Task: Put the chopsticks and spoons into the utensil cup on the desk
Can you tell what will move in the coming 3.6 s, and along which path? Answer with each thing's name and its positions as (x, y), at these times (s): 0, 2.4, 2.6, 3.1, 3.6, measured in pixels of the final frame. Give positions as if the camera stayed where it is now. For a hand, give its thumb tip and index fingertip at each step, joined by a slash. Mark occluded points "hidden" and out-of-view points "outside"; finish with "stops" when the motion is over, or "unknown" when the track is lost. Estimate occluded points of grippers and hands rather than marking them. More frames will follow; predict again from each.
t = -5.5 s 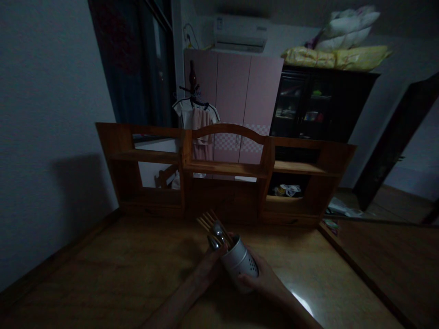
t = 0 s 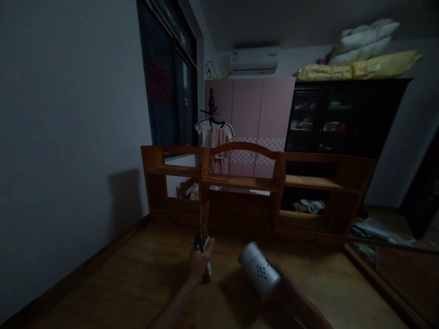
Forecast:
grey utensil cup: (259, 270) (257, 256) (237, 249) (195, 236) (193, 234)
bunch of chopsticks and spoons: (203, 239) (158, 265) (156, 266) (155, 267) (153, 267)
left hand: (214, 239)/(211, 241) (152, 274)/(160, 259) (149, 275)/(153, 260) (149, 277)/(148, 266) (141, 280)/(142, 271)
right hand: (268, 257)/(260, 266) (258, 263)/(261, 245) (235, 260)/(242, 237) (188, 246)/(202, 225) (186, 241)/(199, 223)

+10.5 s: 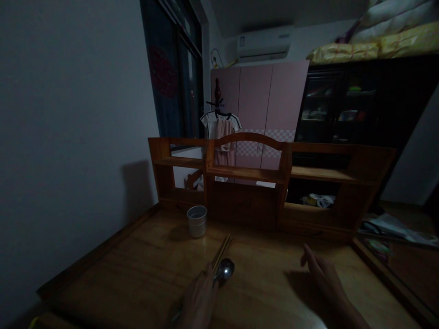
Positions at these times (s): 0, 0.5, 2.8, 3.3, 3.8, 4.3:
grey utensil cup: (197, 221) (197, 221) (204, 217) (268, 243) (281, 249) (280, 248)
left hand: (211, 283)/(213, 271) (215, 274)/(214, 261) (212, 220)/(199, 207) (282, 260)/(267, 235) (295, 263)/(278, 238) (257, 246)/(248, 229)

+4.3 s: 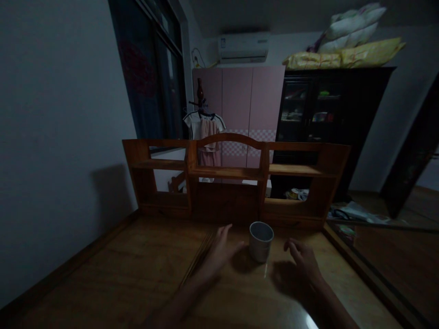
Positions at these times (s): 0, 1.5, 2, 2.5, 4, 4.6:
right hand: (289, 243)/(286, 252) (284, 242)/(283, 253) (283, 242)/(283, 253) (283, 242)/(282, 253) (235, 259)/(238, 264) (240, 252)/(246, 260)

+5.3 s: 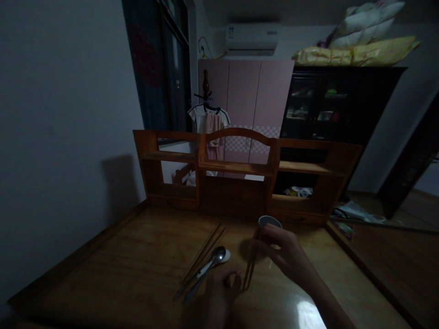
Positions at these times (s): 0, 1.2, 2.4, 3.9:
pair of wooden chopsticks: (251, 259) (252, 254) (227, 269) (238, 250)
wooden chopstick: hidden hidden (204, 246) (230, 247)
left hand: (239, 273)/(240, 275) (254, 267)/(257, 266) (204, 244)/(203, 247) (230, 262)/(233, 255)
right hand: (256, 242)/(263, 249) (255, 239)/(260, 246) (234, 236)/(237, 247) (241, 243)/(242, 245)

